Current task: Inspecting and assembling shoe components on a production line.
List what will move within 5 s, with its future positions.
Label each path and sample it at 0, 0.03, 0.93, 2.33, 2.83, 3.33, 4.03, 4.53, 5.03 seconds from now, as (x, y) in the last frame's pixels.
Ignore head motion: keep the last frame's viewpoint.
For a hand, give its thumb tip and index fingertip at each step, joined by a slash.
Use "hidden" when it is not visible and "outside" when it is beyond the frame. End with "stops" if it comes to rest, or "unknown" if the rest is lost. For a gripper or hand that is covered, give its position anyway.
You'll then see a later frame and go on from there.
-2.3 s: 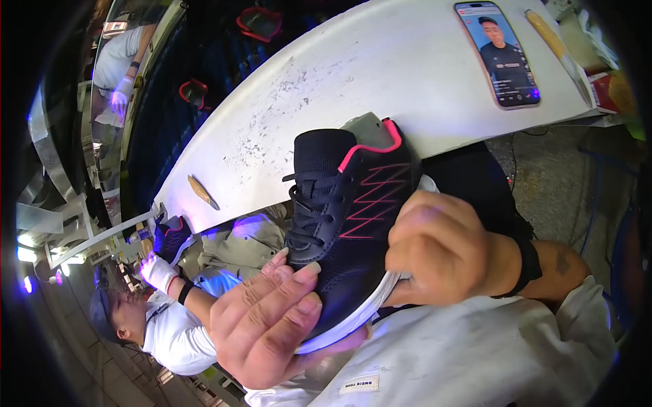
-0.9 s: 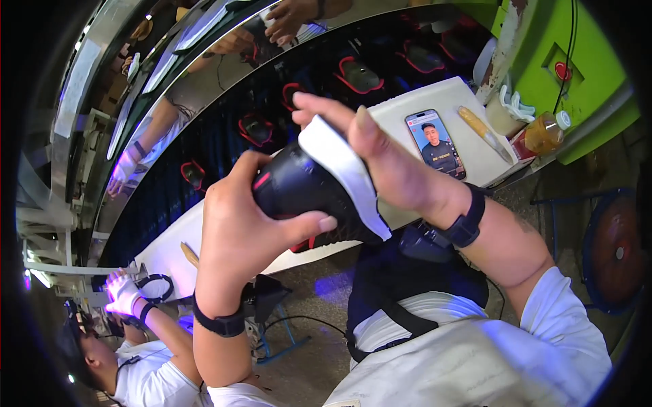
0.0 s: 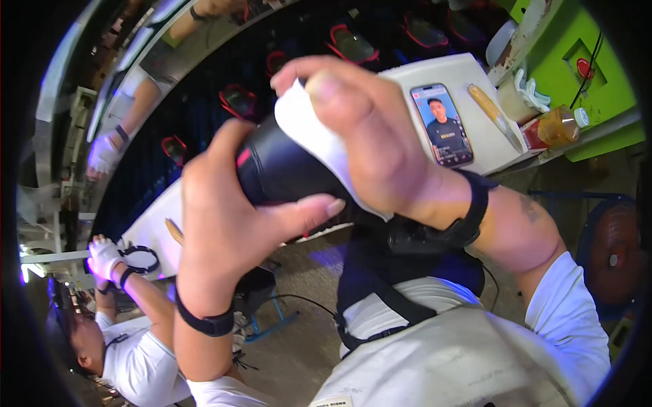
black shoe upper with pink trim: (290, 171) (292, 164) (351, 240) hidden hidden hidden hidden hidden hidden
white shoe sole: (318, 137) (321, 132) (408, 249) hidden hidden hidden hidden hidden hidden
black shoe upper with pink trim: (277, 63) (277, 63) (277, 63) (277, 63) (185, 107) (245, 162) (206, 215) (349, 208) (366, 240)
white shoe sole: hidden hidden hidden hidden hidden hidden (388, 275) (386, 276) (391, 323)
left hand: (327, 204)/(268, 144) (329, 197)/(270, 140) (349, 273)/(352, 242) (287, 101)/(276, 104) (250, 89)/(242, 86) (219, 160)/(226, 153) (205, 245)/(223, 177) (370, 325)/(329, 282) (384, 335)/(339, 320)
right hand: (311, 82)/(288, 104) (317, 74)/(295, 100) (444, 308)/(364, 200) unknown

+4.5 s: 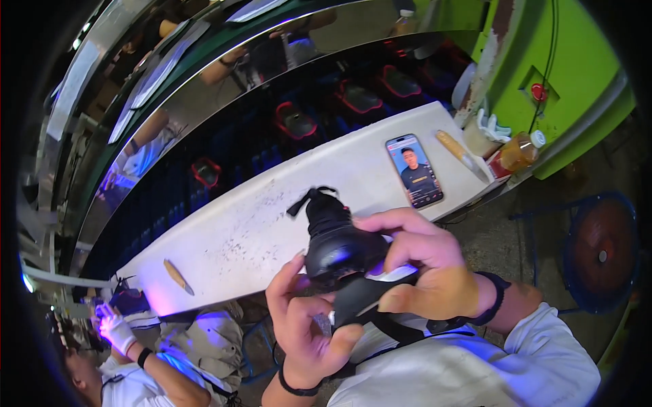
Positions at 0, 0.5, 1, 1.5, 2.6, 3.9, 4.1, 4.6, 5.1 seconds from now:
black shoe upper with pink trim: (336, 244) (345, 274) (355, 268) (371, 229) (322, 292) (293, 255) (285, 253) (302, 257) (275, 250)
white shoe sole: (369, 293) (378, 334) (386, 329) (402, 272) (356, 338) (306, 291) (298, 285) (315, 306) (281, 284)
left hand: (360, 331)/(323, 305) (374, 347)/(335, 337) (387, 341)/(348, 335) (422, 284)/(373, 252) (365, 383)/(303, 341) (291, 311)/(252, 274) (288, 306)/(244, 269) (321, 326)/(269, 270) (284, 308)/(234, 254)
right hand: (376, 312)/(387, 277) (387, 347)/(401, 308) (414, 314)/(410, 263) (447, 215)/(401, 234) (359, 348)/(369, 324) (312, 296)/(327, 268) (305, 292)/(318, 266) (318, 312)/(329, 291) (287, 293)/(301, 263)

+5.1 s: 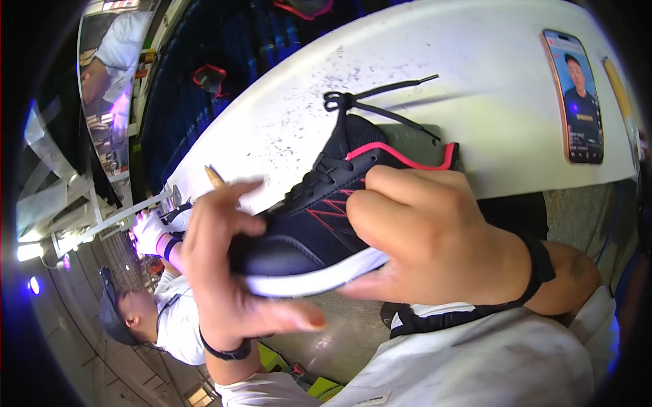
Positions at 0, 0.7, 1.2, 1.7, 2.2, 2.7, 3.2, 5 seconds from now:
black shoe upper with pink trim: (336, 203) (500, 97) (262, 207) (290, 155) (327, 166) (483, 381) (493, 229) hidden
white shoe sole: (341, 275) (597, 256) hidden (416, 42) (523, 100) hidden hidden hidden
black shoe upper with pink trim: outside outside outside outside outside outside outside (326, 1)
left hand: (342, 317)/(259, 212) (400, 255)/(268, 152) (363, 256)/(262, 101) (311, 220)/(241, 106) (408, 214)/(271, 63) (470, 343)/(440, 278) (500, 283)/(369, 72) outside

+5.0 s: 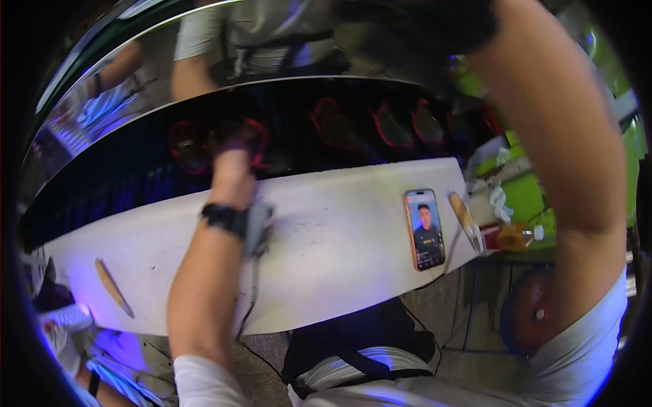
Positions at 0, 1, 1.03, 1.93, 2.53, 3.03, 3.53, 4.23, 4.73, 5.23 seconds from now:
black shoe upper with pink trim: (248, 142) (316, 330) (359, 360) (406, 353) (390, 358) (413, 329) (414, 311) (343, 375) (326, 361) (289, 340)
white shoe sole: hidden (445, 348) (443, 354) (424, 391) (421, 406) (446, 378) (445, 357) outside (350, 405) (286, 374)
left hand: (244, 134)/(245, 129) (321, 348)/(304, 317) (320, 370)/(278, 324) outside outside (444, 375)/(422, 380) (443, 356)/(414, 355) outside outside (255, 382)/(225, 346)
right hand: outside (470, 370)/(457, 332) (448, 390)/(451, 350) outside/(452, 373) outside/(449, 384) (514, 352)/(453, 338) (499, 353)/(466, 321) outside/(381, 390) (346, 393)/(366, 369) (319, 373)/(330, 346)

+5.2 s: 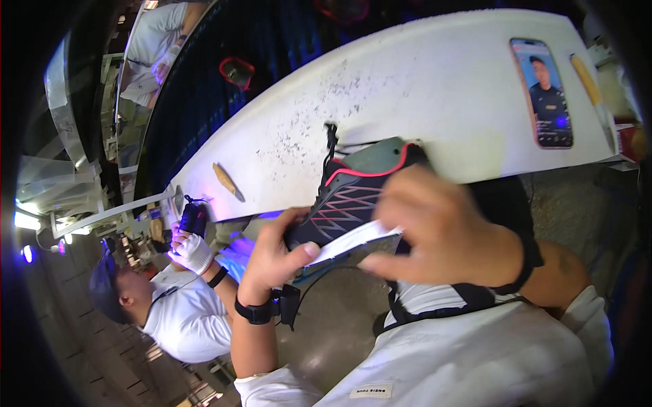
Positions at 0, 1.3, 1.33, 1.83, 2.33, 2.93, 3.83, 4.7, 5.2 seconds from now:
black shoe upper with pink trim: (351, 198) (314, 141) (313, 144) (337, 112) (436, 300) (461, 247) (329, 201) (325, 186) hidden
white shoe sole: (351, 244) (404, 69) (397, 72) (387, 59) (499, 334) (543, 256) (339, 247) (340, 230) hidden
left hand: (318, 249)/(311, 214) (301, 178)/(270, 105) (300, 183)/(268, 109) (380, 151)/(304, 74) (452, 314)/(394, 242) (485, 304)/(427, 214) (329, 295)/(271, 206) (300, 215)/(266, 205) (370, 63)/(356, 58)
right hand: (382, 248)/(397, 213) outside outside outside/(311, 9) outside/(448, 201) (523, 360)/(479, 168) (402, 228)/(400, 182) (375, 222)/(360, 140) unknown

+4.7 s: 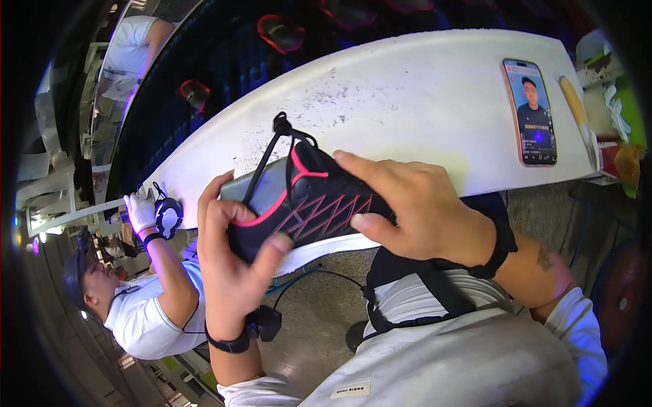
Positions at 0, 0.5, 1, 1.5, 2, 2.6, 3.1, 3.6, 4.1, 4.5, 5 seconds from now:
black shoe upper with pink trim: (348, 12) (348, 12) (349, 9) (344, 127) (315, 118) (265, 130) (282, 205) (299, 217) (382, 201) (421, 238) (445, 267)
white shoe sole: hidden hidden hidden hidden (439, 138) (439, 140) (439, 140) (494, 192) (401, 308) (438, 321) (451, 369)
left hand: (278, 233)/(243, 221) (359, 74)/(344, 67) (362, 11)/(321, 10) (263, 88)/(268, 78) (358, 185)/(338, 145) (279, 180)/(245, 127) (178, 269)/(198, 209) (233, 295)/(232, 205) (386, 229)/(347, 169) (422, 375)/(370, 310) (443, 364)/(397, 359)

